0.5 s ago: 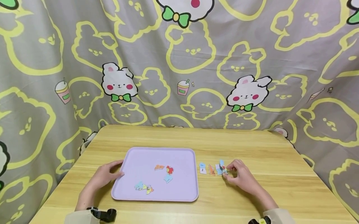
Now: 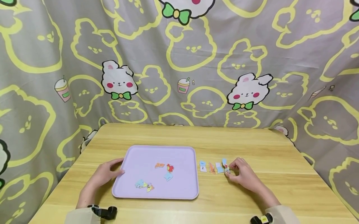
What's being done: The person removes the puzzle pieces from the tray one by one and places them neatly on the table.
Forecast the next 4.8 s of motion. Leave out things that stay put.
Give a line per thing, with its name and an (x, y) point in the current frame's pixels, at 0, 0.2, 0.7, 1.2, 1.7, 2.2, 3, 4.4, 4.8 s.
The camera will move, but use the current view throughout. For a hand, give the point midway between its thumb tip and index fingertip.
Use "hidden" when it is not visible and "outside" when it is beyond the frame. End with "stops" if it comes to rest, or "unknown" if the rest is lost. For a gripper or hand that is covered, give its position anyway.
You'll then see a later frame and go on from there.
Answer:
right hand: (229, 173) (229, 173) (230, 173) (229, 173) (222, 171) (204, 169) (179, 168) (169, 171) (169, 171)

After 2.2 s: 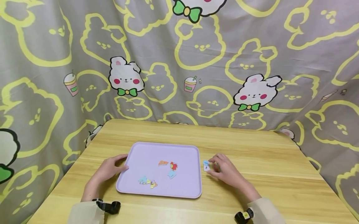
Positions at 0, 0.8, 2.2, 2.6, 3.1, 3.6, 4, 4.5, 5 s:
red and yellow puzzle piece: (173, 166) (173, 166) (174, 167) (174, 166) (173, 166) (175, 167) (179, 168) (185, 171) (194, 173)
right hand: (209, 169) (184, 167) (173, 170) (173, 169) (173, 169) (175, 170) (179, 172) (185, 174) (194, 177)

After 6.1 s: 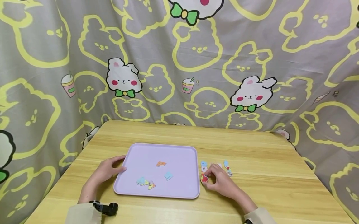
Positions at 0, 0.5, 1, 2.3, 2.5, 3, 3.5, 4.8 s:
small light blue puzzle piece: (168, 176) (168, 176) (168, 176) (168, 176) (168, 176) (167, 178) (167, 178) (177, 176)
right hand: (205, 182) (205, 182) (203, 179) (170, 177) (169, 177) (168, 178) (168, 180) (178, 179)

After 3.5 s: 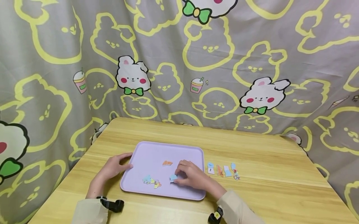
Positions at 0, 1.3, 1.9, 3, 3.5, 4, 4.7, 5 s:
small light blue puzzle piece: (173, 178) (183, 177) (197, 178) (220, 182) stops
right hand: (174, 180) (185, 179) (199, 181) (223, 186) (223, 186) (223, 186) (204, 180) (189, 180)

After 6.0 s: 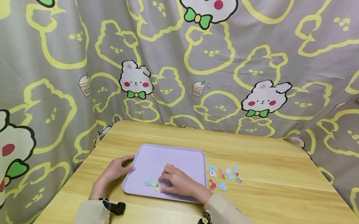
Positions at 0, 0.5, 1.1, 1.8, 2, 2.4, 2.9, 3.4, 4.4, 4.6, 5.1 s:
long blue and yellow puzzle piece: (153, 184) (152, 184) (153, 185) (155, 182) (156, 182) (164, 181) (178, 181) (192, 183) (217, 187) (222, 188) (230, 189)
right hand: (160, 188) (157, 189) (157, 191) (158, 189) (160, 188) (168, 188) (182, 189) (195, 192) (222, 197) (227, 198) (235, 199)

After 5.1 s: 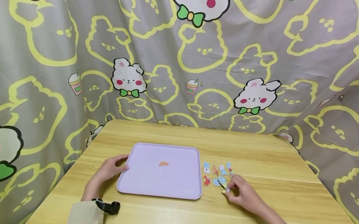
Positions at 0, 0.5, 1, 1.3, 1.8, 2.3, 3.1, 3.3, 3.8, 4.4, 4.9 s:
right hand: (228, 194) (231, 194) (232, 194) (230, 194) (221, 188) (203, 180) (174, 170) (169, 168) (164, 166) stops

